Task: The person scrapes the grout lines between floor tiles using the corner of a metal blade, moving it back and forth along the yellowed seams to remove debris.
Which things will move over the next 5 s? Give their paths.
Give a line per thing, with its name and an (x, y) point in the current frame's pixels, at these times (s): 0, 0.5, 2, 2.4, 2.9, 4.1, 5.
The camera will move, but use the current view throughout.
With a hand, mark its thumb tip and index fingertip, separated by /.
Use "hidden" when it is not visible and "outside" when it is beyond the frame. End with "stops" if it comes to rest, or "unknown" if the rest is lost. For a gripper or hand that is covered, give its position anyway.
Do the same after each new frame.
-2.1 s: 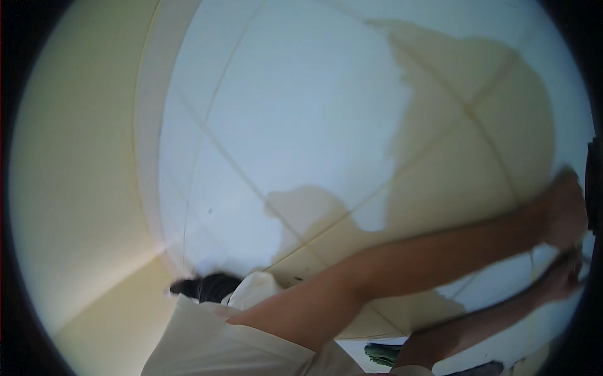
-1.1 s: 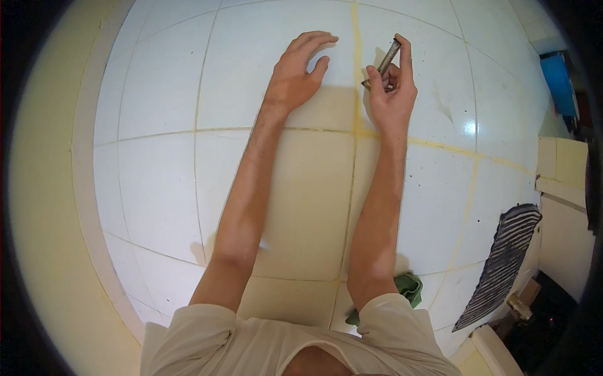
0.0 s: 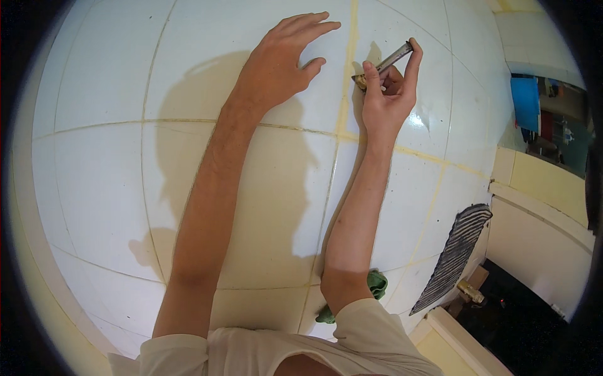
metal scraper: (383, 67) (381, 68) (382, 71) (381, 67) (382, 69) (380, 66) (370, 81)
left hand: (319, 57)/(335, 27) (319, 64)/(335, 25) (318, 60)/(336, 31) (319, 60)/(340, 37) (323, 66)/(342, 46) (329, 68)/(346, 44) (328, 64)/(343, 42)
right hand: (368, 64)/(409, 39) (366, 66)/(404, 39) (373, 69)/(408, 50) (373, 68)/(409, 50) (376, 69)/(410, 50) (369, 69)/(407, 43) (357, 79)/(383, 45)

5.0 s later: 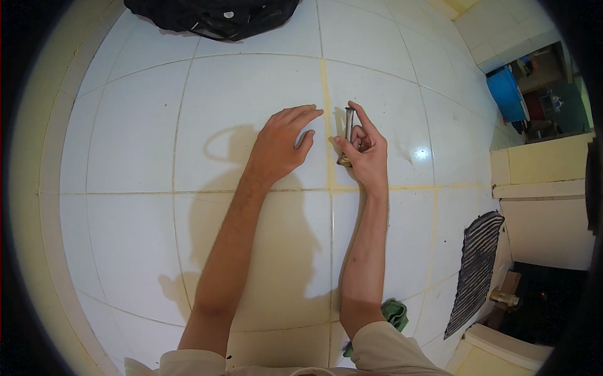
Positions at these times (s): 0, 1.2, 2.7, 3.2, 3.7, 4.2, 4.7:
right hand: (337, 139)/(352, 103) (343, 134)/(354, 105) (343, 132)/(354, 106) stops

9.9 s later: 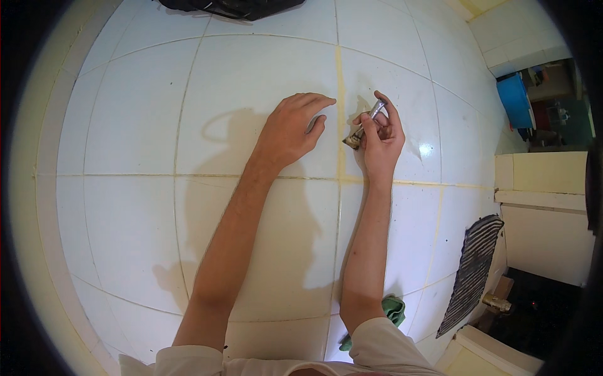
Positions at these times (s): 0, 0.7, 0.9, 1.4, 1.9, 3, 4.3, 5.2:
metal scraper: (365, 124) (364, 125) (364, 125) (365, 124) (366, 123) (377, 121) (374, 149) (373, 152)
left hand: (321, 118)/(330, 103) (321, 118)/(330, 103) (321, 119)/(330, 103) (320, 118)/(329, 102) (324, 127)/(326, 106) (321, 121)/(321, 108) (320, 130)/(326, 105) (314, 120)/(317, 103)
right hand: (364, 116)/(375, 94) (361, 118)/(374, 95) (362, 117)/(377, 95) (359, 118)/(374, 95) (359, 118)/(373, 95) (375, 113)/(393, 94) (372, 152)/(365, 143) (381, 160)/(378, 152)

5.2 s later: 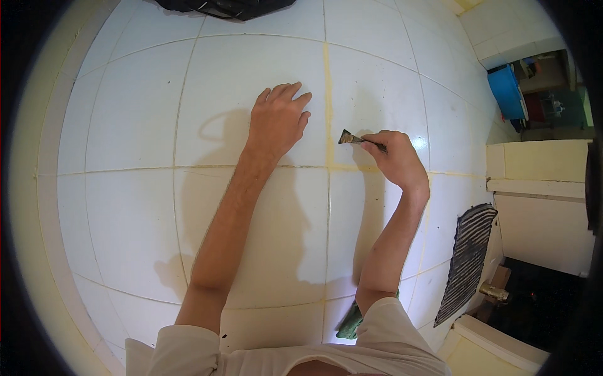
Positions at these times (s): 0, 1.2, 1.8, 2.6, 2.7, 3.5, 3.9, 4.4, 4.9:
metal scraper: (363, 142) (360, 151) (356, 149) (356, 144) (356, 145) (351, 131) stops
right hand: (370, 150)/(367, 142) (361, 156)/(365, 165) (359, 154)/(364, 163) (357, 150)/(346, 141) (357, 150)/(346, 140) (353, 138)/(344, 119) (352, 139)/(343, 127) stops

